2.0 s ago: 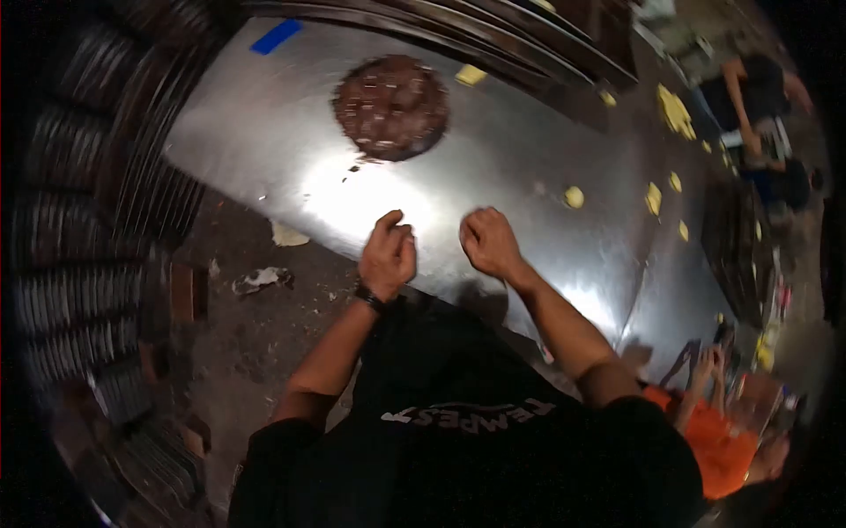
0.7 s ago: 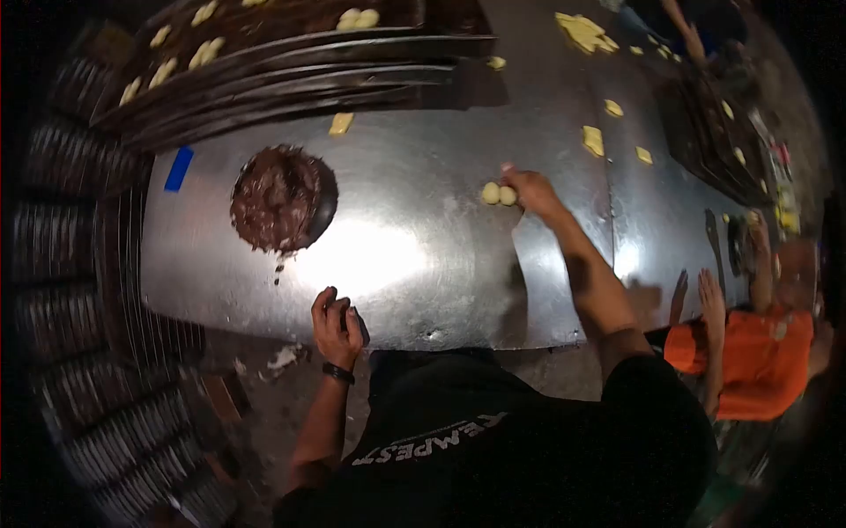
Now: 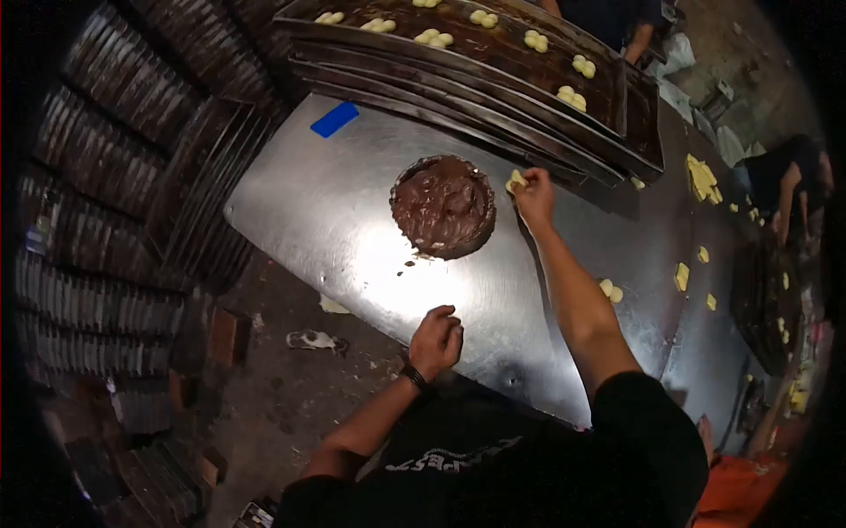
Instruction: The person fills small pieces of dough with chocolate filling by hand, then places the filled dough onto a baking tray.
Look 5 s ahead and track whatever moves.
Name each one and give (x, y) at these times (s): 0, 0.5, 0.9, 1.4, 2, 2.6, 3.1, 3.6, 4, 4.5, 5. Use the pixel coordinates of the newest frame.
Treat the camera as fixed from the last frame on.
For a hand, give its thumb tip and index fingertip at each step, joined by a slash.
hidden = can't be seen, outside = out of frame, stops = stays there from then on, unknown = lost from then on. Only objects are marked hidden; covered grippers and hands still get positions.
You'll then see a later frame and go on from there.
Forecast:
small yellow dough piece: (516, 182) (408, 335) (456, 222) (445, 255) (428, 326) (511, 326) (533, 338) (552, 348) (566, 355) (611, 274) (611, 274)
small yellow dough piece: (638, 183) (638, 183) (638, 183) (638, 183) (638, 183) (638, 183) (638, 183) (638, 183) (638, 183) (638, 183) (647, 205)
left hand: (455, 326)/(455, 316) (403, 299)/(408, 278) (389, 301)/(395, 292) (381, 341)/(389, 332) (405, 322)/(414, 317) (503, 348)/(506, 333) (460, 329)/(464, 320) (460, 343)/(468, 333) (471, 332)/(473, 322) (480, 323)/(472, 314) (475, 316)/(473, 309)
right hand: (513, 182)/(516, 176) (405, 329)/(413, 302) (459, 247)/(446, 232) (455, 259)/(443, 242) (445, 332)/(437, 314) (516, 337)/(516, 328) (502, 351)/(502, 344) (534, 358)/(535, 353) (562, 349)/(560, 343) (640, 201)/(637, 206) (648, 205)/(652, 199)

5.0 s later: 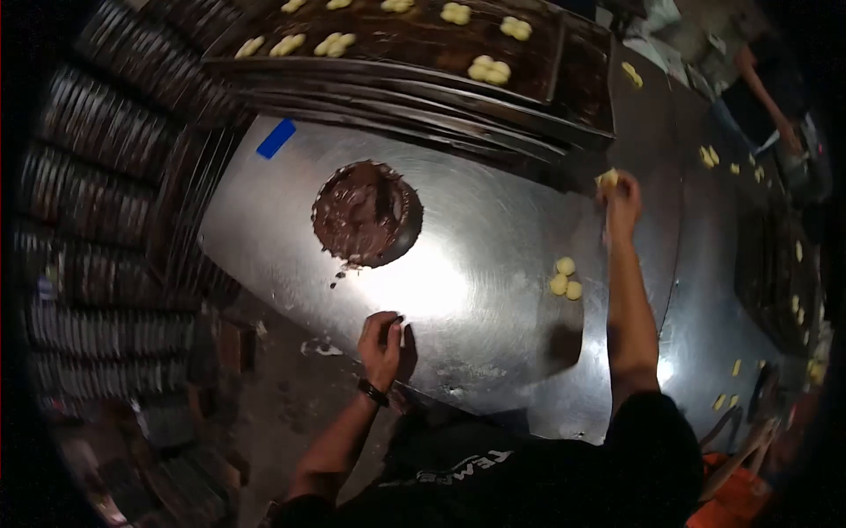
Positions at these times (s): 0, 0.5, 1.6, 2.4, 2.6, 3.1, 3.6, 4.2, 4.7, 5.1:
round yellow dough ball: (559, 284) (559, 284) (559, 284) (559, 284) (559, 284) (559, 284) (559, 284) (559, 284) (559, 284) (538, 273)
round yellow dough ball: (574, 290) (574, 290) (574, 290) (574, 290) (574, 290) (574, 290) (574, 290) (574, 290) (574, 290) (546, 280)
small yellow dough piece: (566, 267) (566, 267) (566, 267) (566, 267) (566, 267) (566, 267) (566, 267) (566, 267) (565, 267) (547, 251)
small yellow dough piece: (607, 180) (387, 370) (348, 297) (361, 325) (428, 342) hidden hidden hidden (573, 273) (561, 257)
left hand: (397, 326)/(395, 318) (380, 337)/(377, 302) (293, 312)/(322, 302) (332, 355)/(347, 332) (407, 375)/(418, 353) (348, 359)/(354, 351) (303, 334)/(310, 325) (496, 246)/(504, 243) (576, 224)/(572, 257) (511, 223)/(526, 234)
right hand: (606, 179)/(612, 171) (378, 368)/(388, 325) (346, 308)/(335, 282) (359, 347)/(354, 335) (428, 361)/(431, 349) (433, 351)/(423, 327) (464, 352)/(461, 345) (473, 342)/(481, 329) (559, 281)/(575, 266) (535, 256)/(549, 248)

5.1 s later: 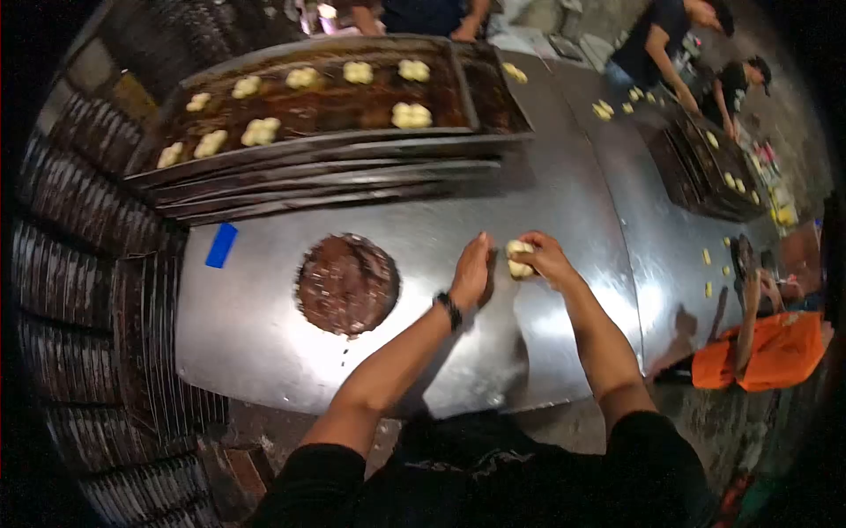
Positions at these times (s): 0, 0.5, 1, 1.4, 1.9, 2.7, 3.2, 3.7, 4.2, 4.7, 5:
round yellow dough ball: (517, 268) (460, 190) (403, 122) (388, 150) (408, 223) (399, 209) (408, 202) (410, 198) (433, 203) (433, 255) (427, 266)
round yellow dough ball: (527, 269) (473, 189) (420, 122) (410, 148) (431, 208) (410, 193) (414, 179) (415, 173) (437, 180) (441, 234) (434, 249)
small yellow dough piece: (514, 248) (460, 176) (403, 111) (392, 132) (387, 204) (375, 208) (382, 196) (382, 191) (405, 193) (409, 244) (405, 258)
small yellow dough piece: (526, 248) (476, 179) (419, 111) (413, 131) (410, 189) (384, 188) (389, 176) (389, 168) (410, 172) (416, 224) (413, 240)
dark metal baking tray: (311, 103) (311, 103) (287, 105) (276, 121) (252, 303) (275, 426) (290, 430) (264, 416) (303, 374) (290, 416) (268, 399)
left hand: (480, 237)/(492, 243) (275, 368)/(293, 363) (271, 298)/(284, 290) (197, 188)/(232, 172) (295, 436)/(296, 432) (444, 441)/(445, 429) (491, 399)/(464, 405) (443, 454)/(461, 435) (447, 464)/(456, 452) (436, 458)/(452, 491) (438, 445)/(451, 459)
right hand: (510, 255)/(516, 244) (332, 86)/(351, 94) (466, 122)/(467, 105) (455, 176)/(463, 117) (517, 216)/(491, 156) (401, 126)/(417, 140) (393, 113)/(401, 127) (394, 123)/(399, 132) (413, 104)/(422, 117) (462, 185)/(449, 179) (441, 178)/(427, 179)

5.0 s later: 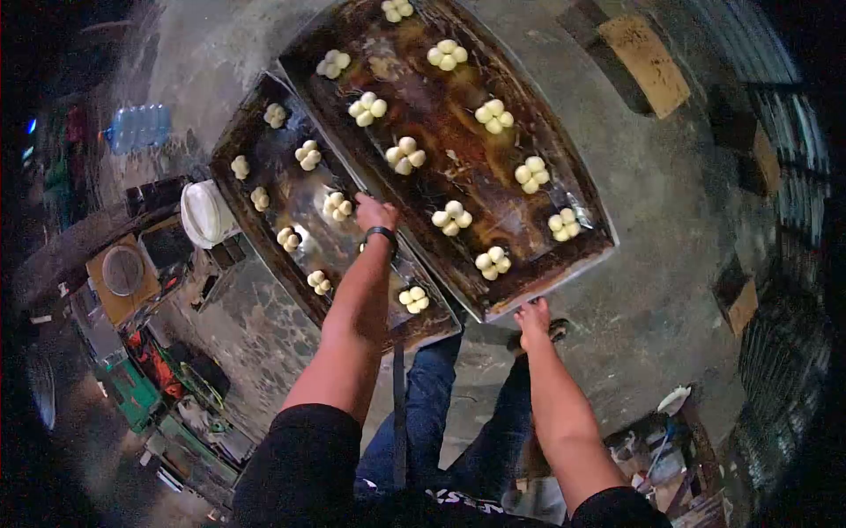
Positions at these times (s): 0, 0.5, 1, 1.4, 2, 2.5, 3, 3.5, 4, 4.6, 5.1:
left hand: (384, 198)/(369, 198) (497, 400)/(498, 389) (519, 424)/(517, 406) (663, 467)/(658, 451) outside/(693, 524) outside unknown
right hand: (522, 302)/(528, 296) (551, 435)/(554, 428) outside outside outside outside outside outside outside outside outside

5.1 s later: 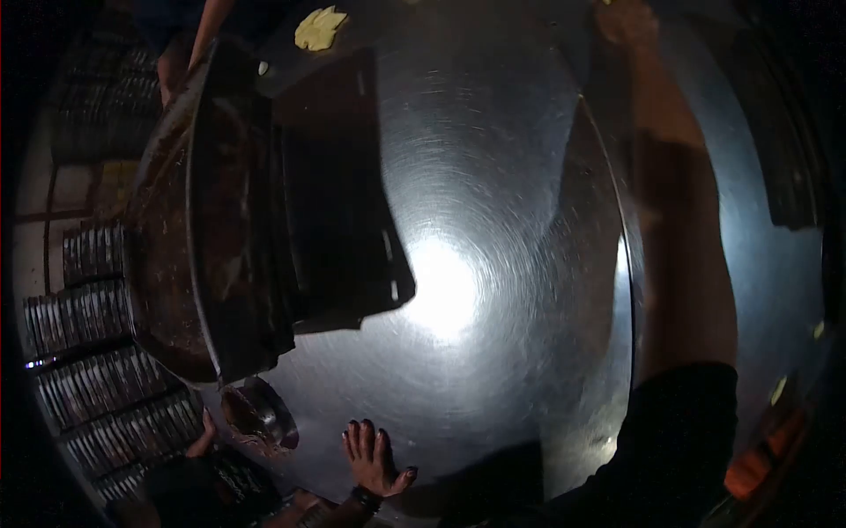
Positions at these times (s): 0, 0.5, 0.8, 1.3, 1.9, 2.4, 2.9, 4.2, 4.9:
small yellow dough piece: (609, 3) outside outside (527, 270) outside outside outside (247, 476) outside
small yellow dough piece: outside outside outside outside (373, 489) (338, 501) (314, 507) stops
left hand: (411, 465)/(378, 427) (403, 469)/(365, 434) (394, 477)/(352, 443) (398, 470)/(353, 435) (355, 523)/(352, 508) (321, 517)/(307, 514) outside (279, 503)/(281, 497) outside
right hand: (602, 3)/outside (594, 2)/outside (583, 1)/outside outside outside/(357, 523) outside outside (265, 484)/(249, 479) outside

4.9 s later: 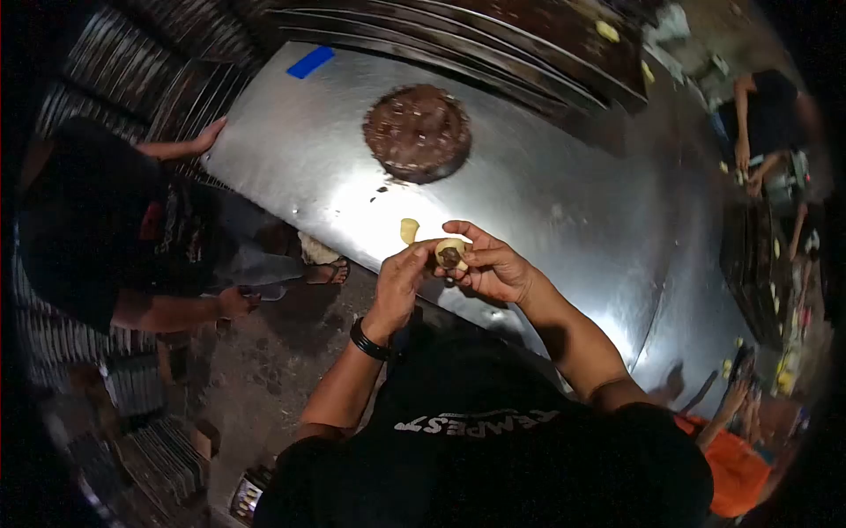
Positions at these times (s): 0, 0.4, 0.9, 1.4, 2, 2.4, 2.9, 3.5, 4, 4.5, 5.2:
small yellow dough piece: (449, 255) (465, 280) (455, 234) (508, 273) (458, 263) (529, 256) hidden hidden (570, 157) (533, 177) (533, 177)
small yellow dough piece: (408, 230) (408, 230) (408, 230) (408, 230) (408, 230) (408, 230) (408, 230) (407, 226) (387, 216) (468, 283) (414, 164)
left hand: (417, 243)/(444, 242) (442, 274)/(451, 273) (408, 221)/(439, 216) (485, 255)/(508, 263) (408, 252)/(448, 253) (440, 238)/(464, 241) (388, 226)/(380, 220) (404, 223)/(401, 214) (377, 210)/(381, 201) (458, 254)/(460, 268) (353, 208)/(363, 207)
right hand: (465, 257)/(446, 230) (492, 286)/(481, 272) (455, 240)/(453, 220) (524, 278)/(518, 262) (461, 266)/(454, 254) (519, 273)/(516, 260) (512, 285)/(507, 277) (551, 235)/(552, 232) (551, 145)/(568, 139) (464, 297)/(465, 267) (420, 166)/(400, 147)

